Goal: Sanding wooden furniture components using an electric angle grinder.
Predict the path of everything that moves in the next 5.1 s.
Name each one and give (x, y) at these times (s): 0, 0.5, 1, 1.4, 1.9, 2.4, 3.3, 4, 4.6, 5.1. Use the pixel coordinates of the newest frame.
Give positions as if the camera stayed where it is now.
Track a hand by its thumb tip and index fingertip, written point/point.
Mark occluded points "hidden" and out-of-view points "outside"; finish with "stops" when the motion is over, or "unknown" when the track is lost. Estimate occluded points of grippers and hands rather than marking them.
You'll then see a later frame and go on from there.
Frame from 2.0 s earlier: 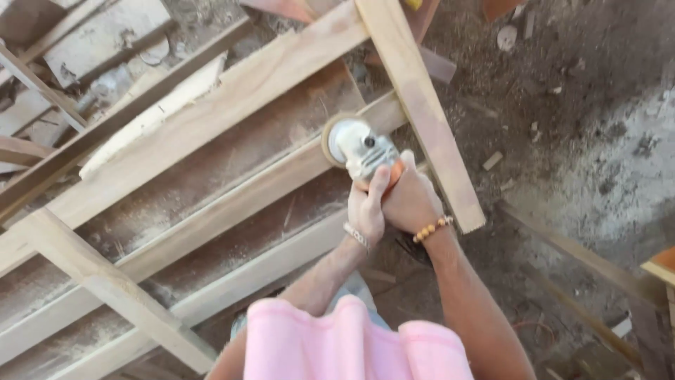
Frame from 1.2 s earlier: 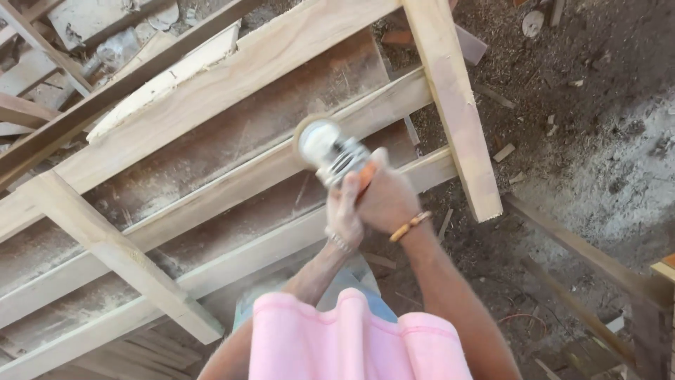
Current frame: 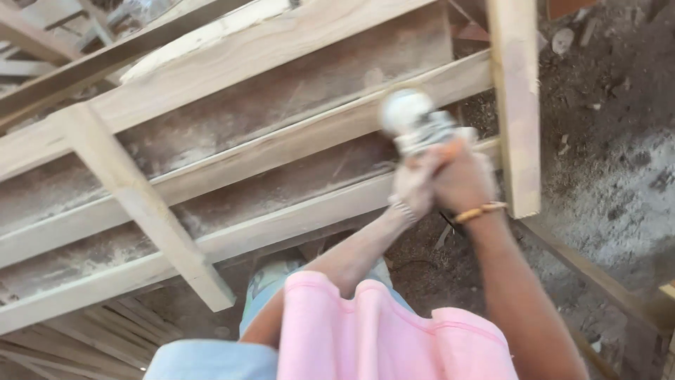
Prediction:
orange and silver angle grinder: (436, 151) (257, 197) (276, 261) (266, 295) (295, 276) (269, 284) (282, 281) (379, 269) (365, 264) (266, 280)
left hand: (426, 151)/(431, 150) (248, 203)/(276, 180) (262, 265)/(287, 241) (255, 291)/(276, 269) (294, 277)/(308, 260) (264, 282)/(283, 261) (279, 281)/(298, 262) (369, 268)/(378, 255) (354, 261)/(371, 244) (272, 276)/(298, 255)
right hand: (413, 158)/(429, 155) (248, 217)/(278, 193) (254, 272)/(289, 256) (250, 298)/(278, 288) (276, 283)/(304, 276) (258, 291)/(284, 281) (272, 288)/(301, 279) (350, 267)/(377, 267) (345, 265)/(378, 266) (262, 285)/(286, 275)

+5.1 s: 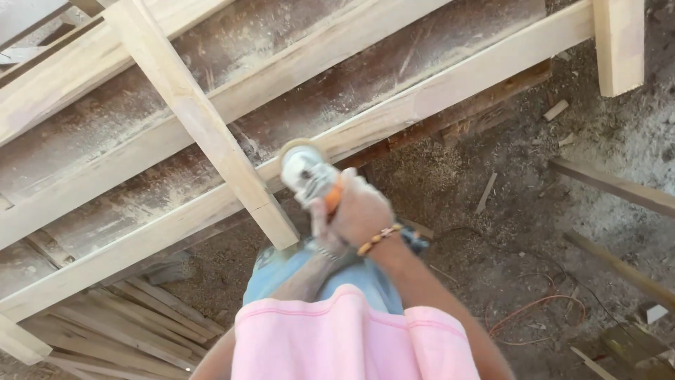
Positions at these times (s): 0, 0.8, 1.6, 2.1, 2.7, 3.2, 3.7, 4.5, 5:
orange and silver angle grinder: (328, 196) (414, 159) (410, 158) (462, 123) (348, 162) (506, 90) (485, 101) (542, 64) (552, 70)
left hand: (334, 192)/(353, 173) (414, 161)/(420, 141) (401, 164)/(413, 146) (477, 114)/(479, 108) (339, 173)/(373, 149) (505, 88)/(504, 80) (492, 94)/(492, 88) (545, 60)/(536, 65) (563, 64)/(545, 73)
right hand: (327, 195)/(351, 180) (423, 159)/(445, 139) (411, 163)/(433, 148) (459, 127)/(485, 114) (361, 166)/(378, 146) (494, 93)/(524, 83) (485, 108)/(501, 98) (527, 73)/(555, 70) (536, 76)/(564, 77)

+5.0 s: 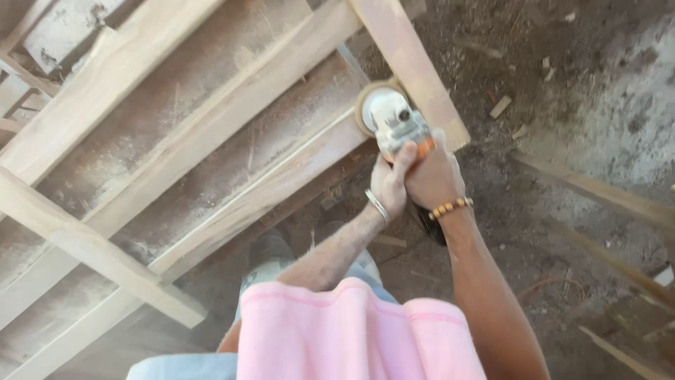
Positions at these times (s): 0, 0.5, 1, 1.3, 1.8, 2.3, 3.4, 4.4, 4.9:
orange and silver angle grinder: (409, 149) (383, 178) (346, 192) (331, 216) (340, 191) (370, 189) (224, 276) (71, 186) (90, 201)
left hand: (408, 152)/(413, 144) (383, 170)/(394, 159) (343, 193)/(351, 173) (322, 223)/(341, 195) (341, 188)/(355, 170) (367, 182)/(379, 162) (222, 278)/(238, 253) (81, 196)/(104, 197) (94, 208)/(112, 205)
right hand: (391, 162)/(427, 151) (379, 174)/(408, 158) (346, 197)/(364, 181) (328, 219)/(346, 206) (341, 188)/(360, 178) (363, 187)/(391, 167) (212, 291)/(227, 266) (30, 182)/(42, 181) (54, 196)/(64, 193)

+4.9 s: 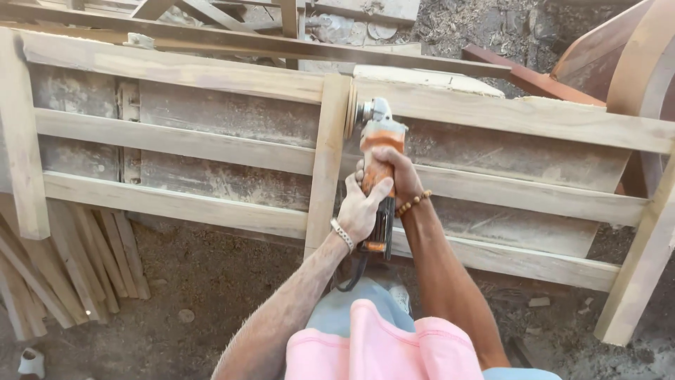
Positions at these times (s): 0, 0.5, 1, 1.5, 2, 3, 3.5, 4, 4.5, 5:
orange and silver angle grinder: (380, 169) (370, 175) (362, 226) (364, 215) (363, 256) (360, 243) (364, 240) (365, 239) (361, 240) (358, 277)
left hand: (388, 180)/(367, 173) (377, 191)/(356, 185) (368, 240)/(352, 229) (368, 231)/(353, 220) (365, 274)/(353, 260) (361, 263)/(350, 248) (366, 260)/(357, 246) (367, 256)/(356, 242) (363, 257)/(351, 243) (359, 295)/(350, 277)
right hand: (378, 151)/(366, 146) (370, 159)/(356, 156) (360, 216)/(350, 205) (361, 205)/(351, 198) (358, 247)/(348, 236) (355, 236)/(345, 227) (360, 233)/(350, 223) (361, 230)/(352, 220) (356, 232)/(347, 224) (354, 271)/(345, 259)

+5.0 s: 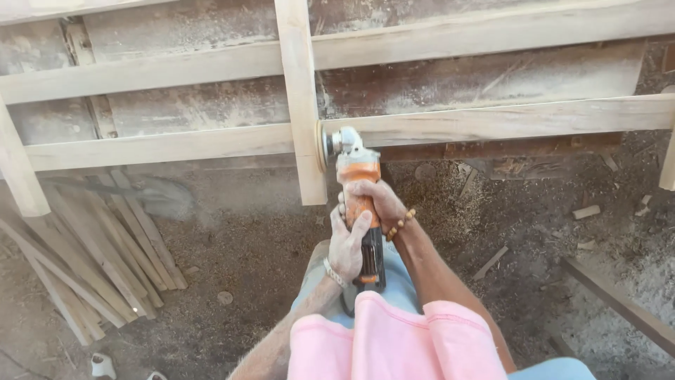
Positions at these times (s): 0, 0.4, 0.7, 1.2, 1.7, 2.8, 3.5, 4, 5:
orange and silver angle grinder: (361, 197) (360, 194) (356, 208) (359, 248) (359, 246) (493, 253) outside outside outside
left hand: (365, 216)/(354, 204) (363, 213)/(351, 201) (360, 224)/(349, 213) (362, 263)/(354, 251) (361, 262)/(352, 247) (494, 283)/(466, 245) (545, 255)/(529, 230) outside/(670, 76) outside
right hand: (354, 187)/(344, 180) (353, 188)/(344, 180) (349, 199)/(340, 193) (352, 240)/(344, 230) (351, 239)/(343, 227) (497, 261)/(486, 238) outside outside outside

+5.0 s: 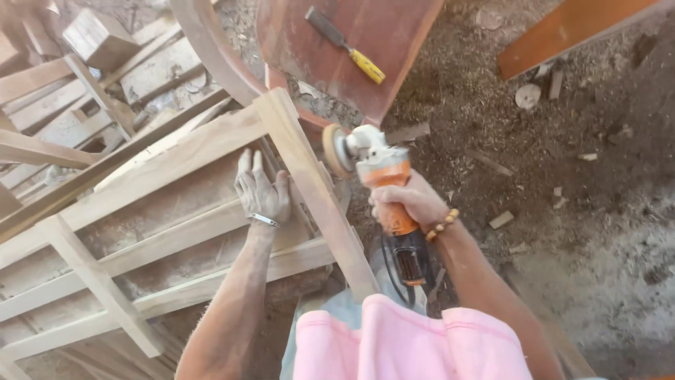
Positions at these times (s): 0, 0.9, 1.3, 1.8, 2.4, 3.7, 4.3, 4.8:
orange and silver angle grinder: (392, 198) (340, 131) (340, 133) (342, 146) (350, 155) (420, 163) (516, 284) (495, 258)
reddish-brown wooden chair with curved arm: (337, 53) (337, 53) (337, 53) (337, 53) (337, 53) (337, 53) (337, 42) (340, 35)
left hand: (283, 169)/(256, 148) (283, 166)/(281, 173) (283, 165)/(281, 172) (281, 162)/(280, 170) (280, 162)/(280, 170) (291, 167)/(288, 166) (349, 131)/(344, 141) (367, 115)/(364, 122)
right hand: (378, 192)/(369, 178) (327, 127)/(320, 127) (327, 134)/(318, 129) (328, 139)/(320, 131) (336, 155)/(326, 144) (412, 165)/(399, 150) (513, 275)/(505, 256) (495, 255)/(488, 235)

